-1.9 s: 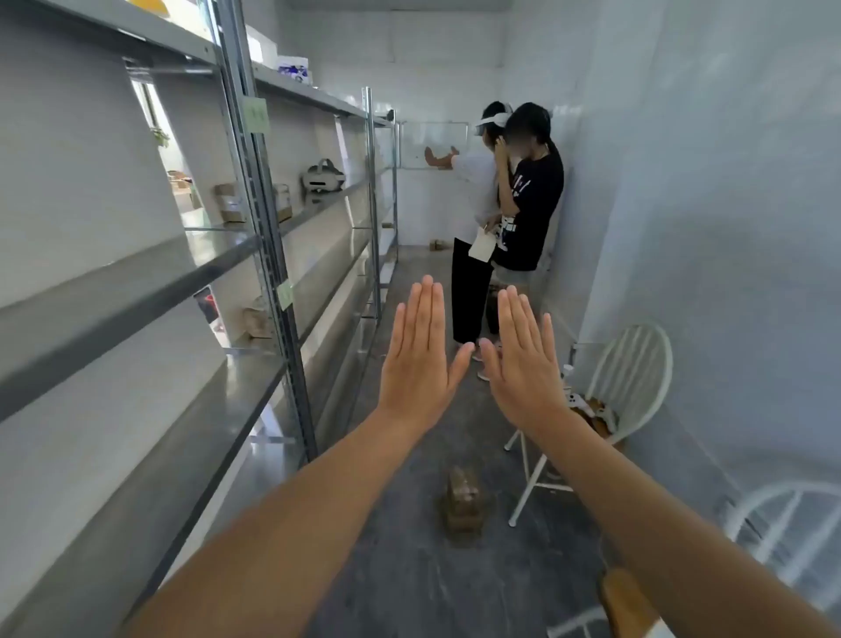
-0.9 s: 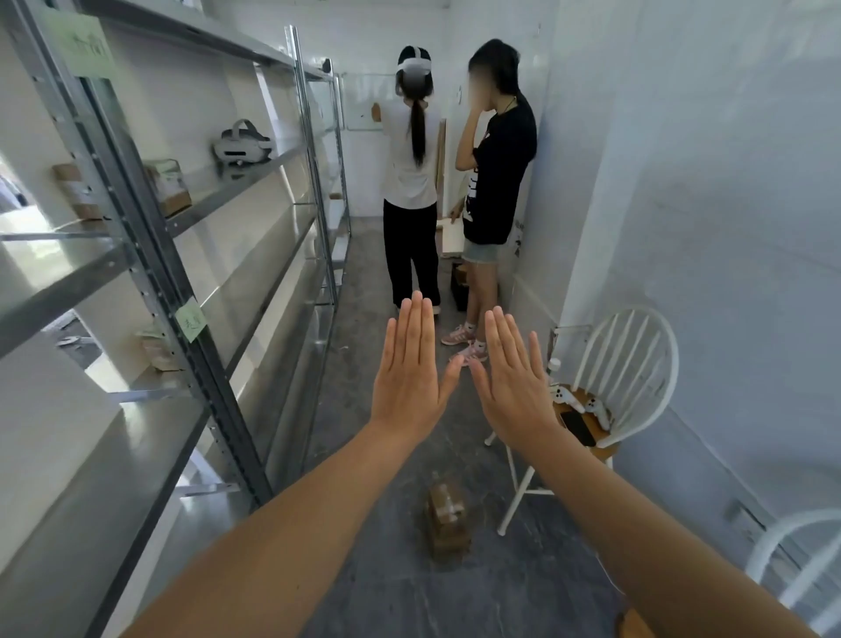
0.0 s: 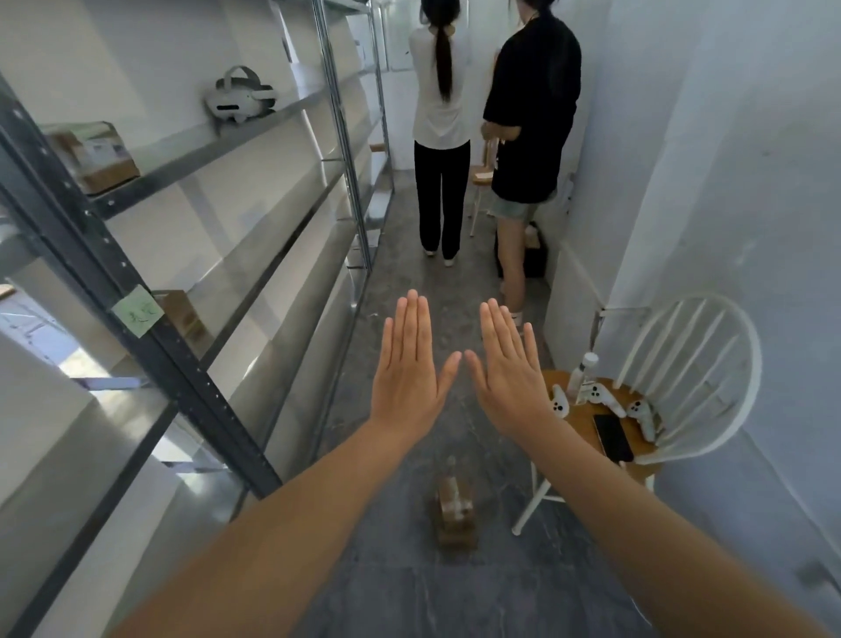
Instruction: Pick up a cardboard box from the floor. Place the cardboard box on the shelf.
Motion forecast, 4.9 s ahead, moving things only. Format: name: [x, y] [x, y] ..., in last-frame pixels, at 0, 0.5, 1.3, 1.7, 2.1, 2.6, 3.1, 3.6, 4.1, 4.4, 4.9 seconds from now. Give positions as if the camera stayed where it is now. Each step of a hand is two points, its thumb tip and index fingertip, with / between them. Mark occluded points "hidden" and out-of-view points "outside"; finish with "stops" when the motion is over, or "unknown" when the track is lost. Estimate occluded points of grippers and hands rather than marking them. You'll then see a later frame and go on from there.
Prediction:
taped cardboard box with green note: [455, 501] [455, 501] [455, 501] [455, 501] [455, 501] [455, 501] [456, 499] [451, 500] [411, 451] [378, 422] [299, 360]
left hand: [456, 351]/[416, 301] [438, 342]/[407, 301] [427, 326]/[403, 300] [445, 335]/[421, 313] [445, 380]/[423, 367] [431, 472]/[420, 470] [436, 487]/[436, 498] [435, 493]/[444, 502] [398, 453]/[404, 453] [366, 432]/[369, 422] [286, 377]/[276, 359]
right hand: [472, 349]/[489, 306] [457, 333]/[472, 298] [443, 322]/[457, 298] [470, 328]/[478, 309] [470, 367]/[475, 352] [470, 451]/[475, 438] [468, 478]/[471, 483] [458, 472]/[456, 477] [415, 425]/[414, 429] [384, 393]/[378, 399] [312, 325]/[303, 341]

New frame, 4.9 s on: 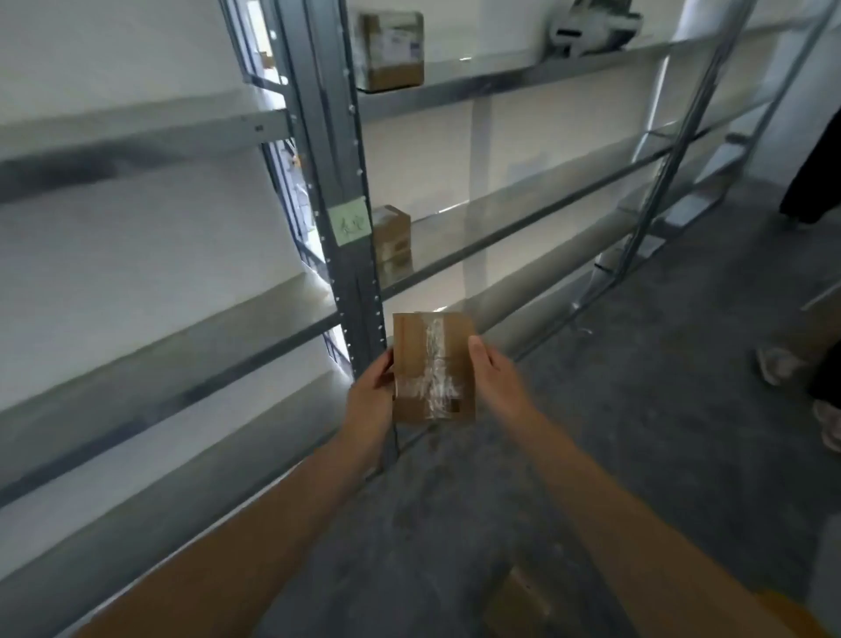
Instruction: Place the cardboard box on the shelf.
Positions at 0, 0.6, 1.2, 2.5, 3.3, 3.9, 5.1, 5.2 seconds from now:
taped cardboard box with green note: [434, 367] [21, 430] outside outside outside outside outside outside
left hand: [405, 377]/[410, 350] outside outside outside outside unknown
right hand: [472, 337]/[454, 346] [82, 360]/[78, 324] outside outside outside outside outside outside

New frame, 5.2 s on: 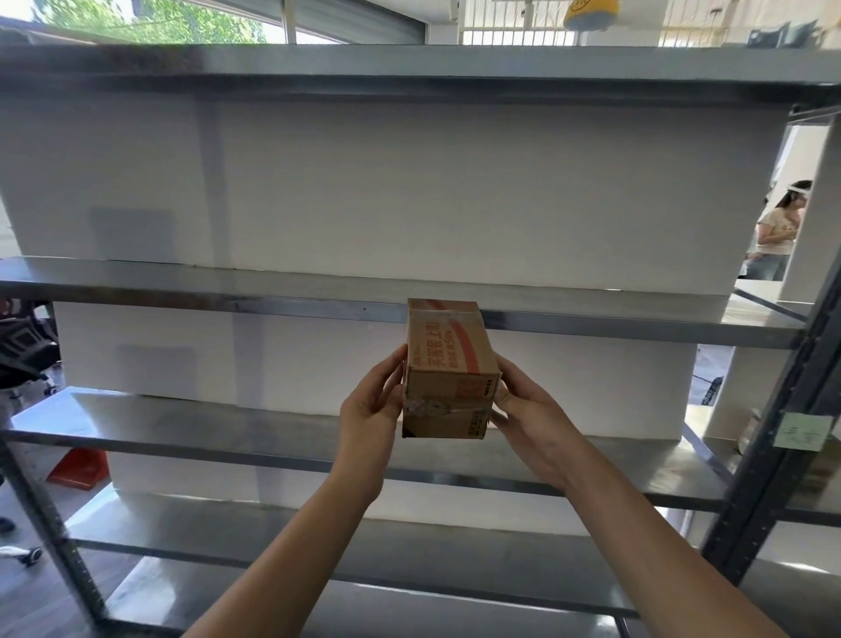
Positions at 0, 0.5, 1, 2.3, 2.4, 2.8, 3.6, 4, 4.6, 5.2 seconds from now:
taped cardboard box with green note: [449, 368] [445, 369] [443, 373] [446, 382] [443, 384] [437, 382] [432, 370] [434, 372] [380, 386] [162, 452]
left hand: [396, 390]/[407, 350] [399, 367]/[410, 369] [398, 377]/[399, 370] [427, 422]/[405, 368] [436, 443]/[408, 374] [412, 421]/[376, 363] [359, 376]/[368, 357] [370, 381]/[378, 363] [313, 415]/[322, 391] [53, 523]/[84, 482]
right hand: [483, 382]/[472, 350] [482, 392]/[474, 359] [478, 381]/[484, 345] [471, 383]/[480, 341] [475, 369]/[480, 341] [499, 356]/[491, 350] [497, 364]/[477, 363] [495, 370]/[478, 367] [440, 368]/[418, 357] [241, 406]/[211, 399]

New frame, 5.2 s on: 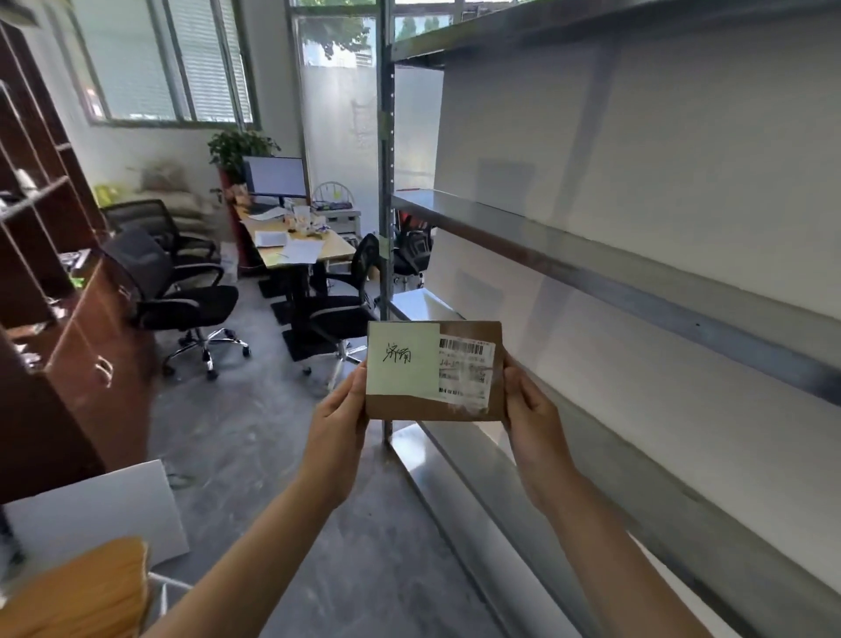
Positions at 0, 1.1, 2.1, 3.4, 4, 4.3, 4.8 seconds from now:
taped cardboard box with green note: [435, 371] [330, 301] [287, 274] [319, 240] [348, 249] [356, 256] [370, 269]
left hand: [365, 379]/[388, 363] [284, 297]/[296, 287] [253, 262]/[260, 255] [294, 235]/[302, 233] [333, 241]/[346, 252] [348, 250]/[361, 262] [365, 269]/[375, 275]
right hand: [504, 368]/[486, 348] [368, 288]/[358, 276] [317, 253]/[309, 246] [336, 235]/[333, 227] [367, 252]/[366, 252] [377, 269]/[376, 267] [367, 276]/[389, 277]

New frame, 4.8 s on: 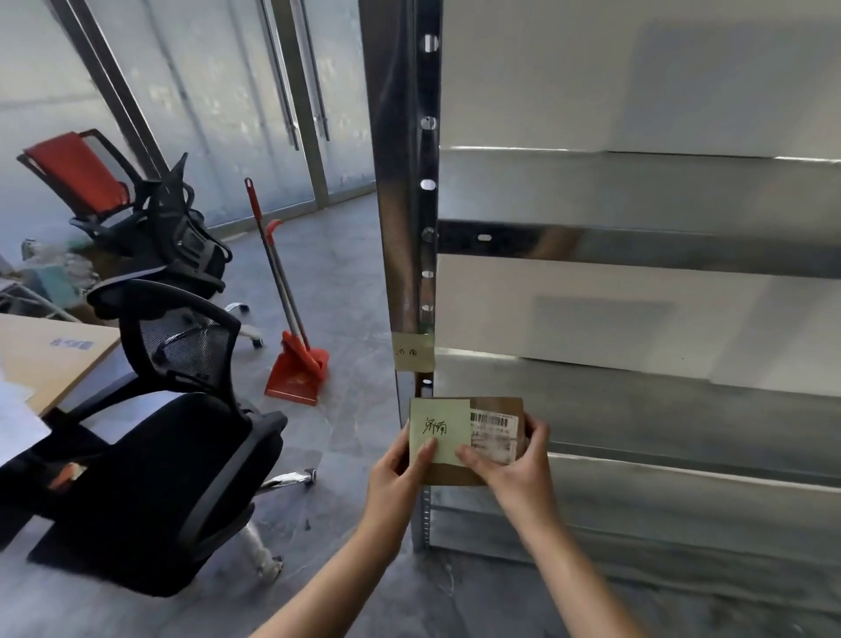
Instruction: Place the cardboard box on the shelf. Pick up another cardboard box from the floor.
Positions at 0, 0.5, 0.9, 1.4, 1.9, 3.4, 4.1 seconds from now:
taped cardboard box with green note: [467, 439] [518, 429] [535, 395] [538, 391] [537, 387] [686, 532] hidden
left hand: [436, 444]/[432, 428] [468, 420]/[474, 421] [480, 391]/[491, 401] [490, 383]/[499, 391] [489, 369]/[502, 385] unknown
right hand: [456, 457]/[505, 418] [519, 435]/[558, 412] [547, 393]/[569, 385] [568, 387]/[559, 380] [566, 378]/[555, 375] unknown

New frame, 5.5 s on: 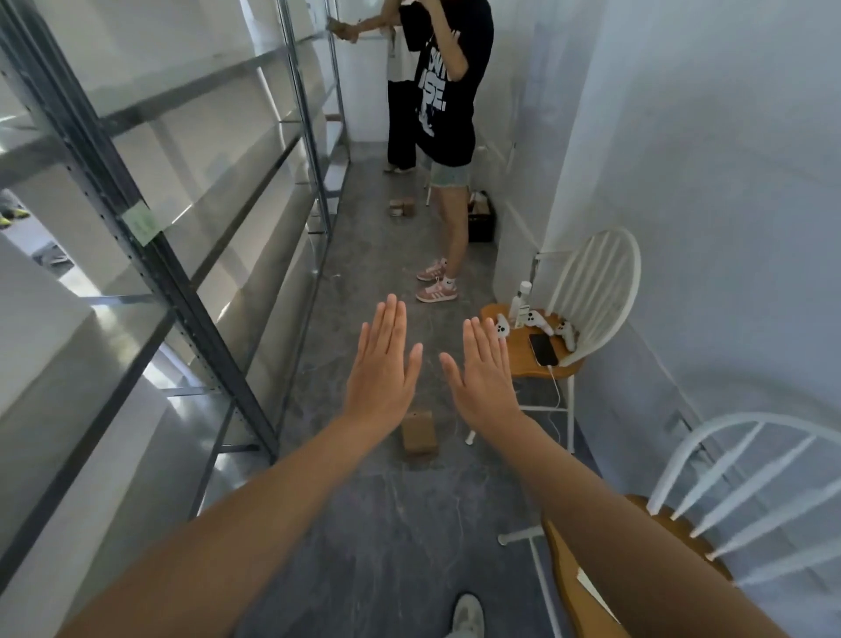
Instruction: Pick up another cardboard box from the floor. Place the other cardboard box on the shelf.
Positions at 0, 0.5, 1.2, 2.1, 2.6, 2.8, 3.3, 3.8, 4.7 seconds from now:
plain cardboard box with small hole: [419, 434] [419, 434] [419, 434] [419, 434] [419, 434] [419, 434] [417, 430] [420, 437] [395, 285]
left hand: [416, 342]/[395, 300] [411, 289]/[392, 262] [393, 269]/[376, 250] [383, 293]/[372, 282] [388, 340]/[378, 332] [394, 364]/[386, 357] [399, 413]/[395, 415] [400, 422]/[403, 433] [369, 276]/[377, 277]
right hand: [445, 352]/[471, 319] [451, 292]/[465, 271] [412, 268]/[423, 253] [399, 290]/[409, 284] [406, 341]/[413, 336] [419, 364]/[426, 361] [421, 404]/[426, 403] [423, 409]/[431, 413] [405, 252]/[408, 258]

